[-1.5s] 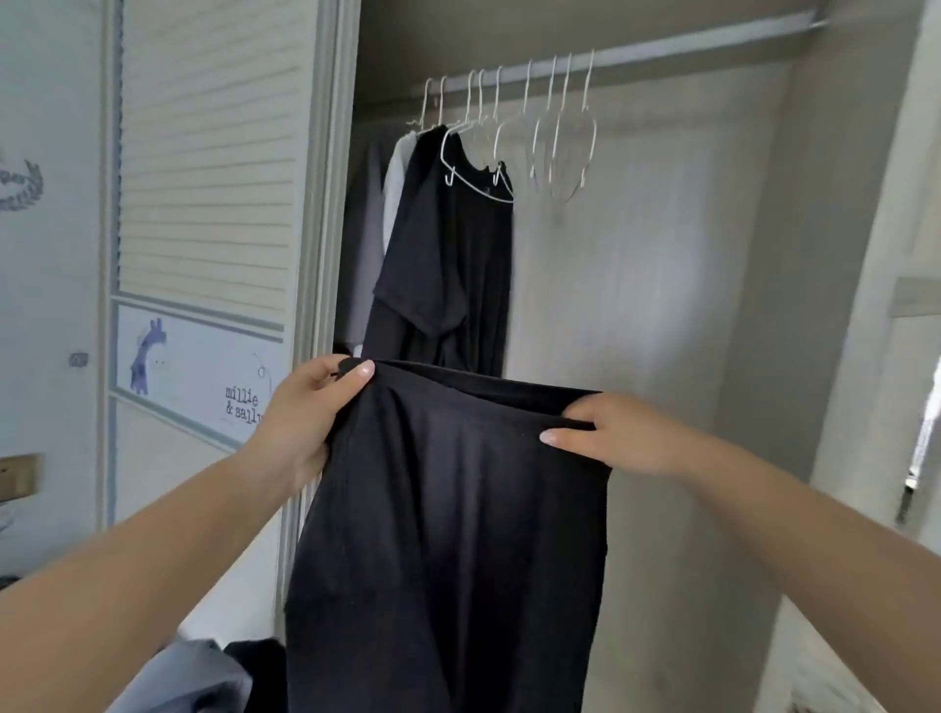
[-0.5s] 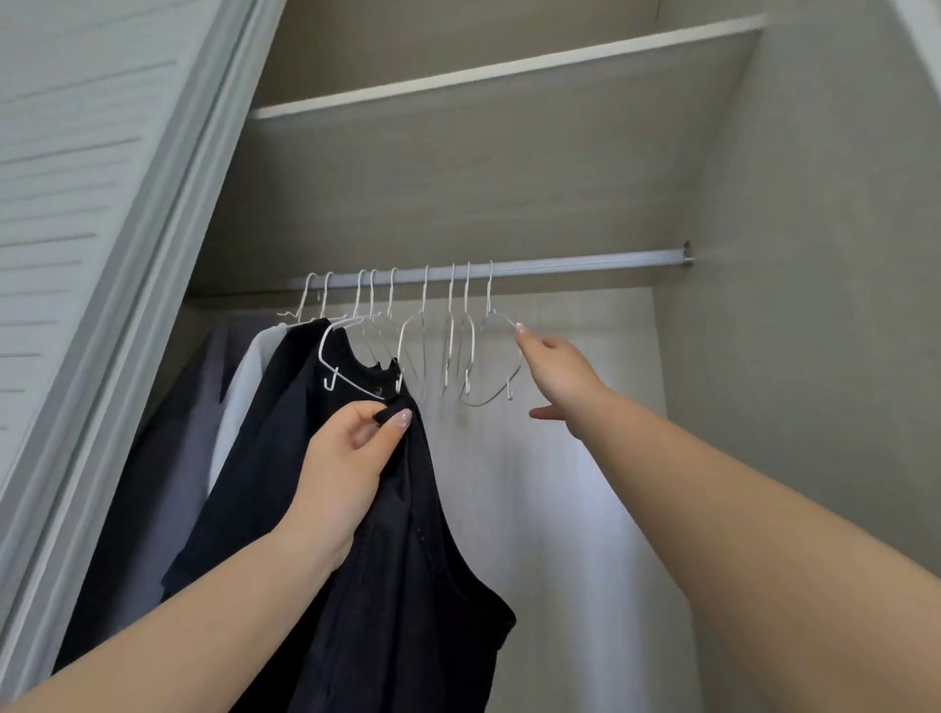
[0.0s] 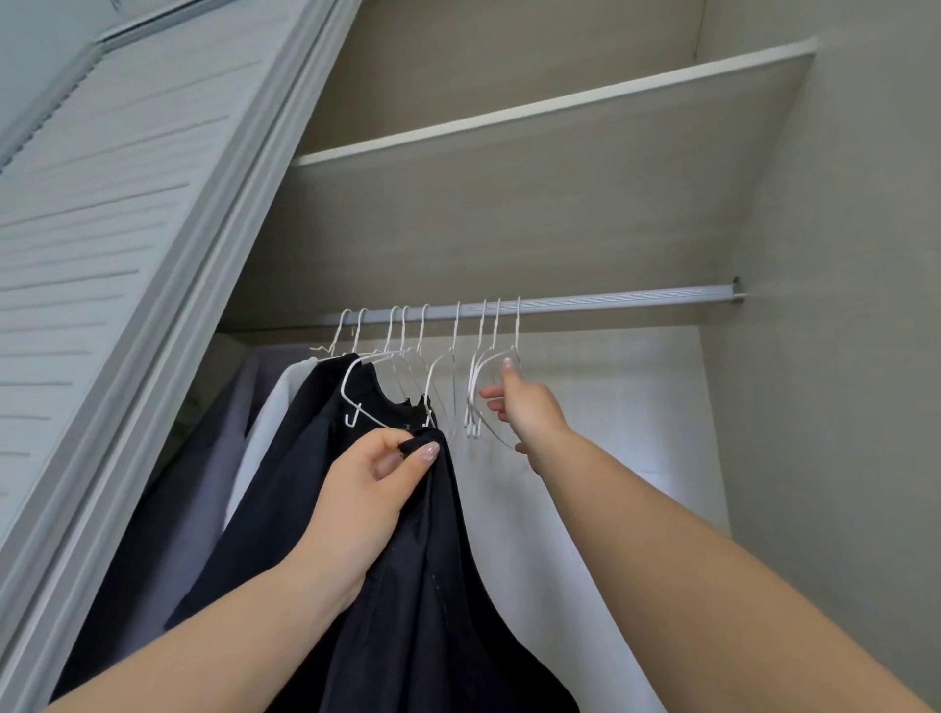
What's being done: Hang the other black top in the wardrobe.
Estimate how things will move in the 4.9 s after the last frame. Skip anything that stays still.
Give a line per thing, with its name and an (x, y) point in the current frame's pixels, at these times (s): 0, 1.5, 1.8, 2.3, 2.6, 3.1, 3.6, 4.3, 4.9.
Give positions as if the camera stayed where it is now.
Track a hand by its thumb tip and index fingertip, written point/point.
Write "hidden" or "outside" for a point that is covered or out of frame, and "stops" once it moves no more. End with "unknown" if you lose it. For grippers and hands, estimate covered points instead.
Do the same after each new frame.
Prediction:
black T-shirt: (426, 610) outside outside hidden hidden hidden hidden hidden hidden
white wire hanger: (500, 390) outside hidden hidden hidden hidden hidden hidden hidden
left hand: (433, 445)/(438, 449) (358, 694)/(357, 700) outside outside outside outside outside outside outside
right hand: (504, 361)/(475, 394) (536, 669)/outside outside unknown

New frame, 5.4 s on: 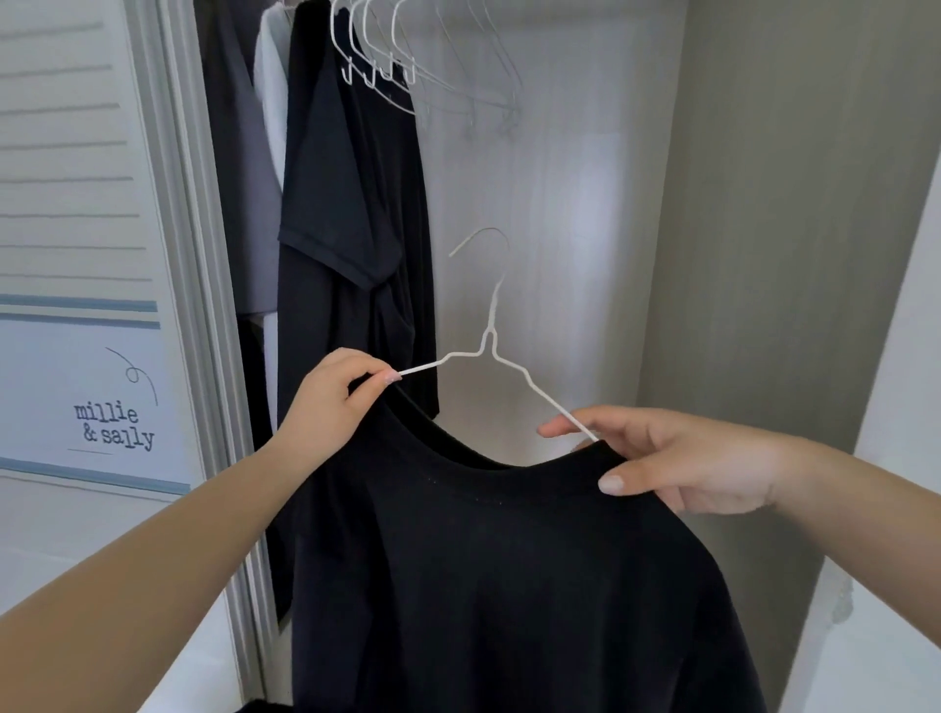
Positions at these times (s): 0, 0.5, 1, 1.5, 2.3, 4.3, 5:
black T-shirt: (507, 581) (444, 501) (406, 297) (374, 221) (402, 209) (367, 201) (336, 391)
white wire hanger: (485, 382) (412, 295) (339, 172) (340, 132) (356, 114) (379, 12) hidden
bunch of white wire hangers: (412, 51) (412, 51) (412, 51) (412, 51) (426, 41) (508, 44) hidden
left hand: (389, 376)/(401, 379) (386, 297)/(406, 299) (283, 36)/(300, 65) outside (351, 14)/(351, 24) (365, 66)/(375, 69) unknown
right hand: (595, 496)/(541, 438) (397, 390)/(382, 329) (310, 268)/(321, 192) (297, 199)/(313, 147) (304, 176)/(320, 130) (355, 33)/(369, 10) outside

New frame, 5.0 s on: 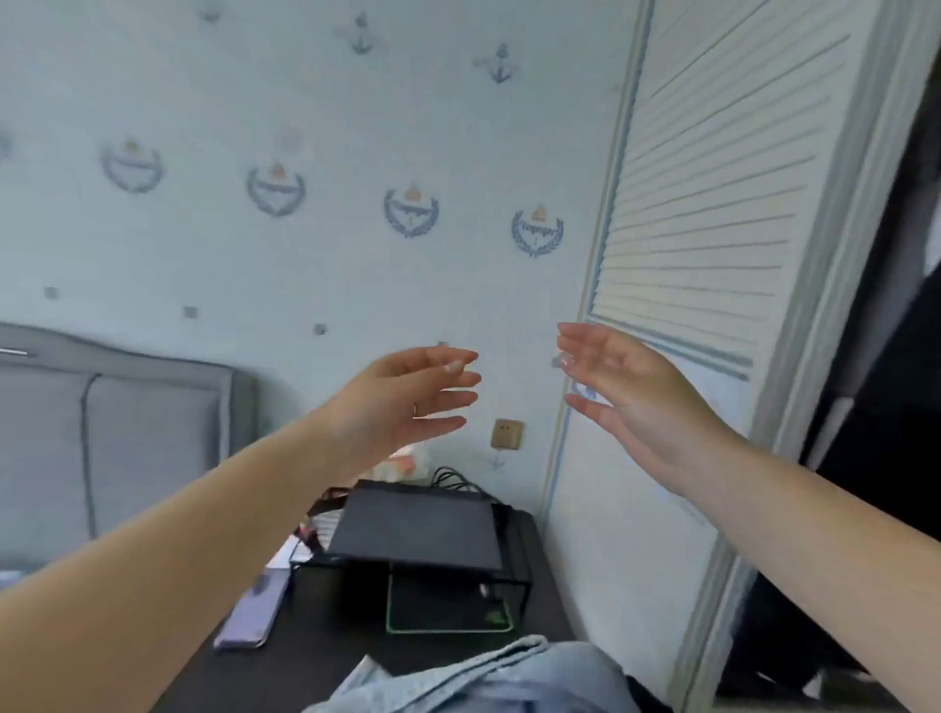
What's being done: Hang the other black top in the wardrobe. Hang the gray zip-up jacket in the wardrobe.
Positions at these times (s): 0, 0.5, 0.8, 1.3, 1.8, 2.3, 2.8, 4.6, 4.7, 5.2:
left hand: (457, 374)/(474, 367) outside unknown
right hand: (559, 358)/(556, 327) outside unknown

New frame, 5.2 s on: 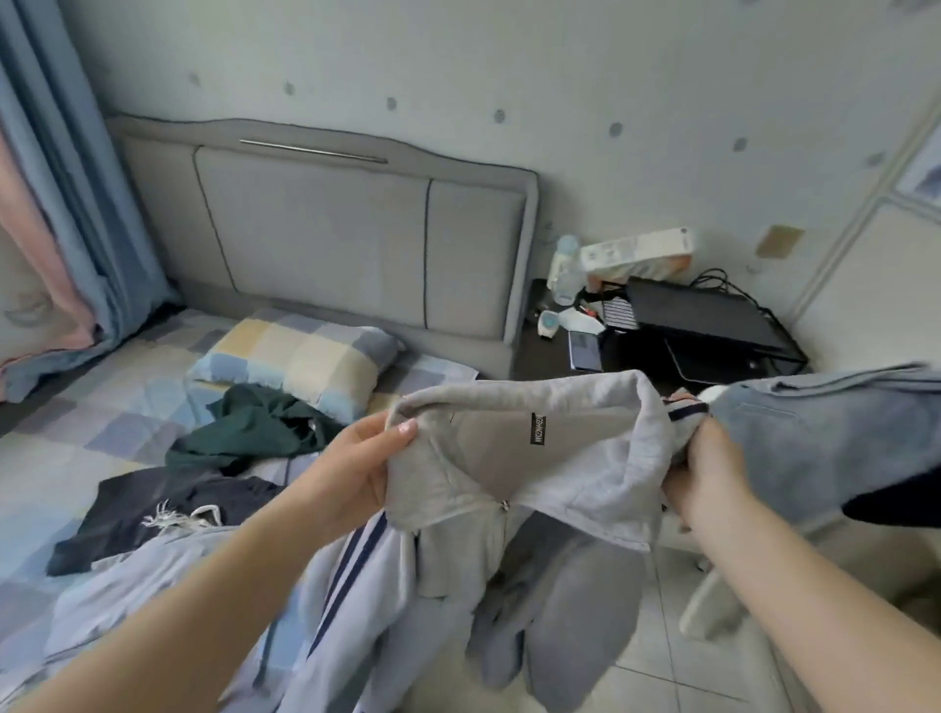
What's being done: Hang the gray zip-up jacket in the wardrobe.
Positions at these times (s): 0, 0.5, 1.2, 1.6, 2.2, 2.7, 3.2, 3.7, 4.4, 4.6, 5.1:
gray zip-up jacket: (507, 544) (883, 561) outside outside outside outside outside outside outside outside outside
left hand: (430, 421)/(450, 416) outside outside outside outside outside outside outside outside outside outside
right hand: (674, 408)/(663, 398) outside unknown

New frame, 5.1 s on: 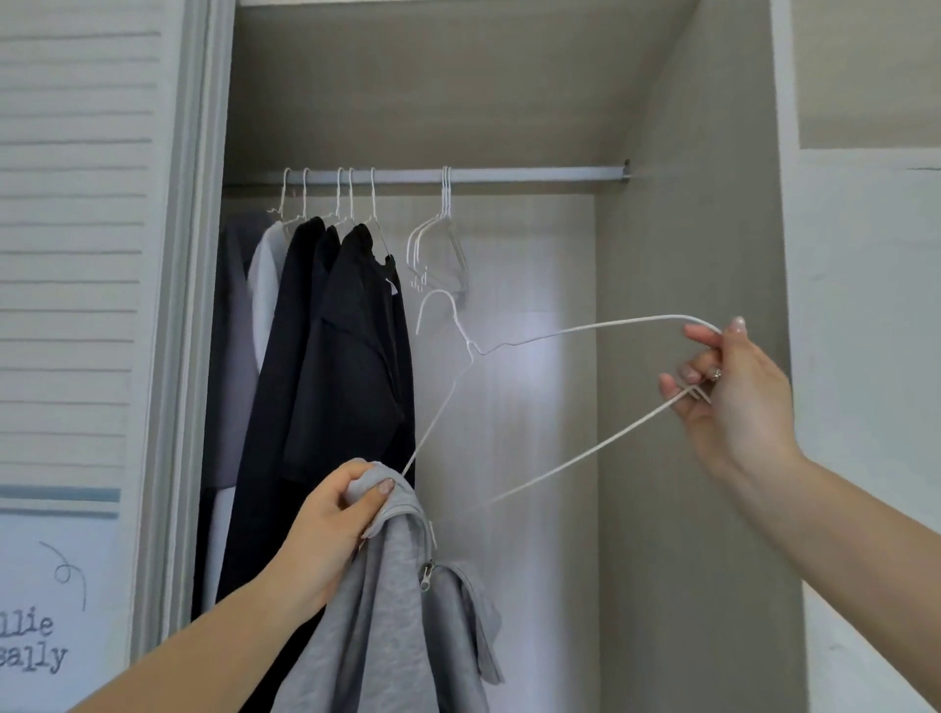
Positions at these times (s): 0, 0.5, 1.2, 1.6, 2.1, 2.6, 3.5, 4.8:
gray zip-up jacket: (397, 603) (349, 671) (370, 688) (397, 710) outside outside outside (391, 542)
white wire hanger: (529, 404) (471, 446) (483, 476) (427, 511) (396, 545) (431, 629) (484, 507) (362, 390)
left hand: (392, 483)/(399, 490) (370, 531)/(366, 528) (409, 502)/(391, 500) (316, 486)/(324, 521) (333, 557)/(366, 555) (407, 617)/(419, 614) (416, 502)/(426, 482) (328, 392)/(378, 406)
right hand: (731, 320)/(683, 328) (689, 331)/(649, 347) (449, 641)/(427, 674) outside/(556, 682) (617, 614)/(604, 574) (653, 610)/(669, 579) (581, 529)/(611, 564) (321, 459)/(320, 433)

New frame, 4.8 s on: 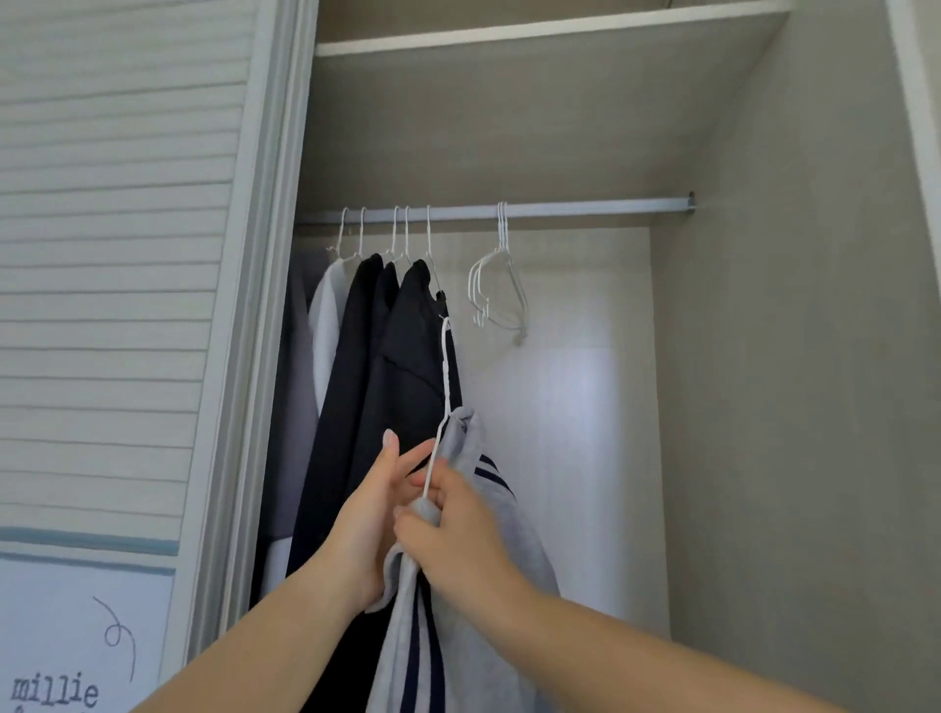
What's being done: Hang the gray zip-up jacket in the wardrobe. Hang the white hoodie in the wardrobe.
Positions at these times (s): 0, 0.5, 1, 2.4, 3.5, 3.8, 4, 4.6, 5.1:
gray zip-up jacket: (470, 610) (423, 467) (432, 388) (444, 454) hidden hidden hidden hidden hidden
white wire hanger: (441, 434) (432, 331) (446, 249) (459, 297) hidden hidden hidden hidden hidden
right hand: (395, 510)/(393, 480) (399, 350)/(404, 338) (406, 257)/(414, 265) (289, 463)/(318, 410) unknown

